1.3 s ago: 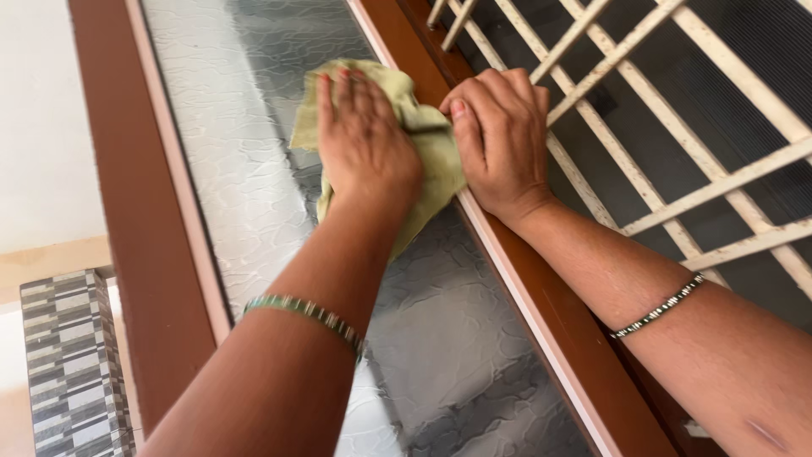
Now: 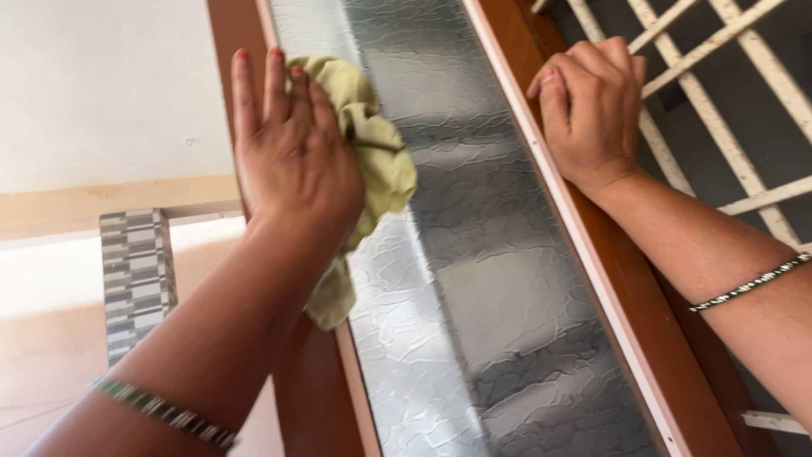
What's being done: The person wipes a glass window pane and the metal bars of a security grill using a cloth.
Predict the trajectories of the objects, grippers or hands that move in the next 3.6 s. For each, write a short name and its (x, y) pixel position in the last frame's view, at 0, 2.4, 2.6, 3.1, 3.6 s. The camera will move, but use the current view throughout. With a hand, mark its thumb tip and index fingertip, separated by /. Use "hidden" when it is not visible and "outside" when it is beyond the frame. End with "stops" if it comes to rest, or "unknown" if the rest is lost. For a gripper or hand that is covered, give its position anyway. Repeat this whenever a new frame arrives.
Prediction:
light green cloth: (355, 171) hidden (340, 164) (438, 131) (451, 153)
brown wooden window shutter with frosted glass: (444, 241) (469, 295) (473, 286) (468, 285) (455, 295)
left hand: (347, 129)/(315, 66) (310, 229)/(318, 234) (306, 227)/(312, 234) (301, 212)/(317, 235) (290, 214)/(304, 238)

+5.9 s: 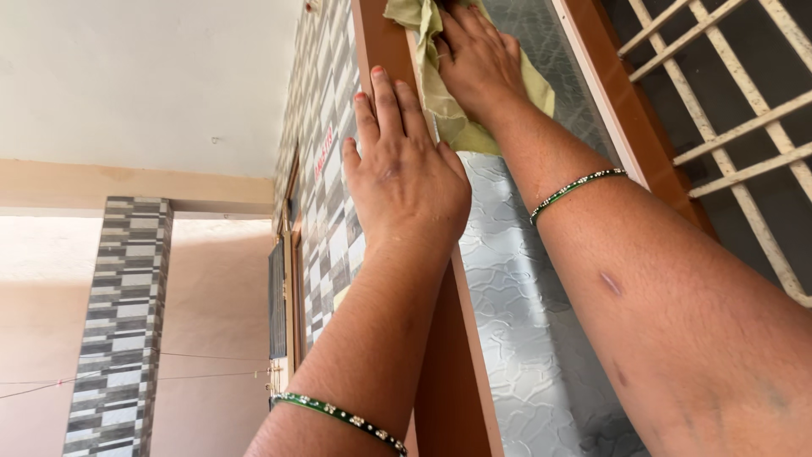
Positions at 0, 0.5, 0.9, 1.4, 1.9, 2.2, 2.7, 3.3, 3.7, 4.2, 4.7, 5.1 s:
light green cloth: (463, 83) (471, 106) (530, 110) (496, 186) (491, 140) (489, 132) (438, 209) (430, 139) (471, 150) (480, 174) (496, 179) (547, 181)
brown wooden window shutter with frosted glass: (520, 254) (505, 243) (498, 245) (502, 286) (522, 285) (517, 286) (508, 289) (507, 301) (505, 293) (514, 305) (508, 296) (512, 286)
left hand: (435, 146)/(389, 79) (417, 159)/(380, 86) (413, 155)/(370, 83) (404, 159)/(362, 91) (421, 152)/(373, 91) (423, 141)/(372, 95) (378, 124)/(328, 97) (386, 123)/(340, 104) (381, 120)/(332, 98) (391, 127)/(344, 105) (393, 135)/(347, 102) (397, 135)/(354, 105)
right hand: (438, 42)/(437, 4) (469, 78)/(473, 41) (525, 87)/(529, 49) (487, 177)/(477, 126) (487, 106)/(485, 63) (472, 91)/(474, 53) (430, 165)/(409, 124) (348, 112)/(342, 124) (456, 100)/(449, 83) (437, 132)/(423, 102) (473, 159)/(473, 122) (531, 154)/(501, 128)

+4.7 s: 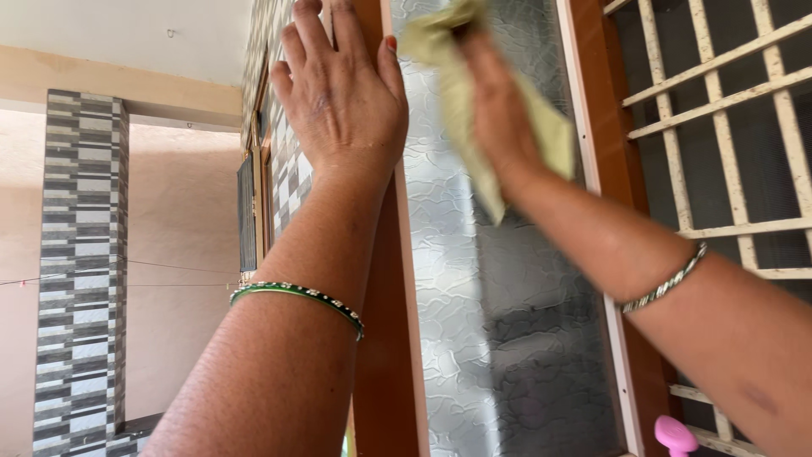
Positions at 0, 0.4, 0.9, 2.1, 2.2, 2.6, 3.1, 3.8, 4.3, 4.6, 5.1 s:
light green cloth: (488, 108) (541, 115) (597, 85) (492, 169) (472, 171) (391, 179) (409, 182) (386, 264) (473, 269) (501, 238) (575, 241)
brown wooden window shutter with frosted glass: (488, 228) (494, 219) (502, 219) (477, 249) (477, 248) (440, 223) (494, 201) (491, 242) (441, 271) (457, 285) (457, 285)
left hand: (384, 39)/outside (389, 39)/outside (403, 36)/(351, 4) (371, 112)/(346, 73) (374, 119)/(350, 74) (362, 172)/(329, 120) (366, 193)/(339, 158) (452, 234)/(427, 169) (526, 231)/(530, 177) (546, 189)/(539, 177) (611, 191)/(591, 192)
right hand: (467, 82)/(471, 39) (528, 83)/(501, 49) (575, 23)/outside (480, 113)/(481, 69) unknown

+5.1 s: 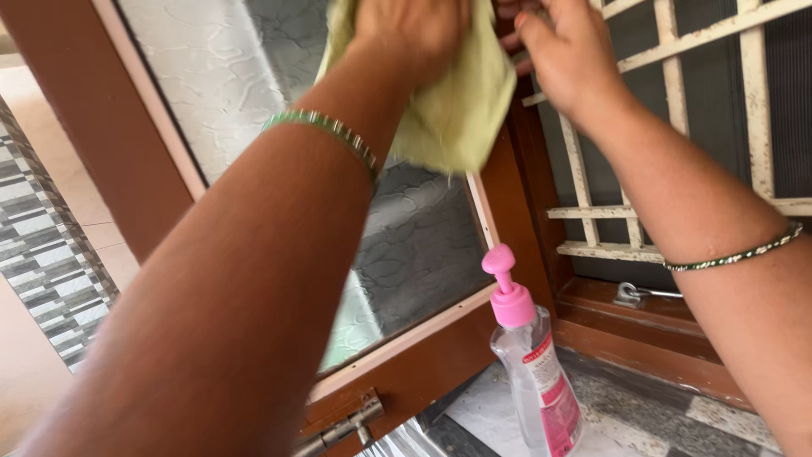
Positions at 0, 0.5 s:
light green cloth: (438, 83) (411, 140)
left hand: (461, 7)/(450, 14) (471, 102)/(481, 37)
right hand: (524, 15)/outside (511, 21)/(498, 25)

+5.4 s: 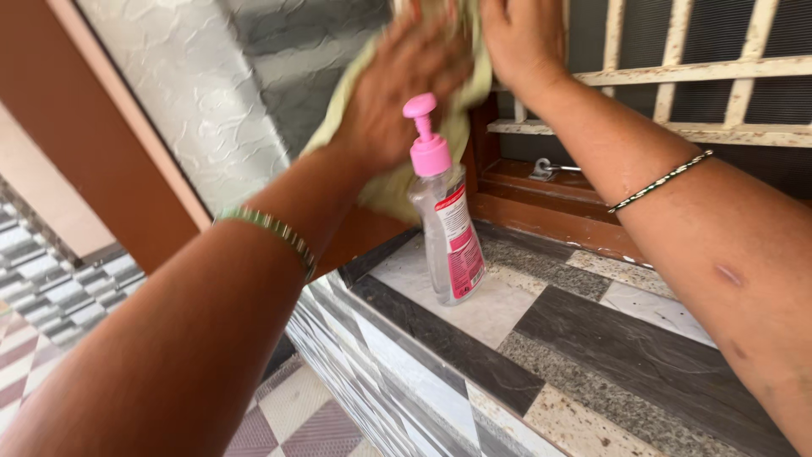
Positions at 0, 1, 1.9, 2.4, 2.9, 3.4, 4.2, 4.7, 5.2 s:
light green cloth: (400, 121) (321, 188) (336, 172) (256, 207) (257, 111) (283, 81) (281, 71) outside (275, 235)
left hand: (444, 93)/(464, 57) (335, 178)/(387, 155) (352, 185)/(390, 157) (268, 231)/(275, 186) (235, 146)/(255, 97) (281, 95)/(327, 32) (303, 65)/outside (87, 19)/outside (243, 287)/(264, 234)
right hand: outside (451, 8)/outside (440, 12)/(438, 15) (441, 8)/(440, 16) (442, 8)/(440, 10) (442, 4)/(439, 4) outside outside outside

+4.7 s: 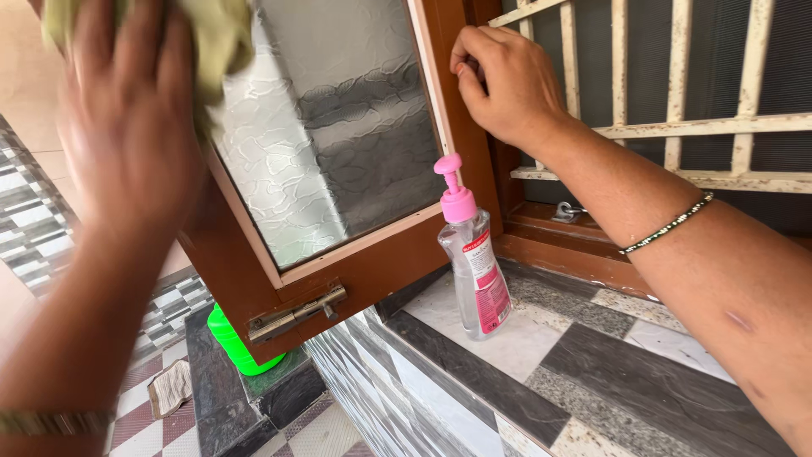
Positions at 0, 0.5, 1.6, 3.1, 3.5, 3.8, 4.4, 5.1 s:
light green cloth: (178, 44) (317, 279) (356, 287) (466, 245) (391, 296) (348, 285) (449, 255) (671, 319)
clear soap bottle with pink pump: (473, 261) (473, 261) (473, 261) (473, 261) (473, 261) (473, 261) (473, 261) (524, 339)
left hand: (180, 104)/(173, 42) (287, 327)/(308, 278) (349, 291)/(396, 257) (468, 241)/(509, 231) (363, 322)/(407, 306) (314, 325)/(356, 290) (413, 290)/(405, 242) (505, 374)/(512, 308)
right hand: (466, 66)/(465, 68) (457, 67)/(458, 69) (478, 92)/(489, 103) unknown

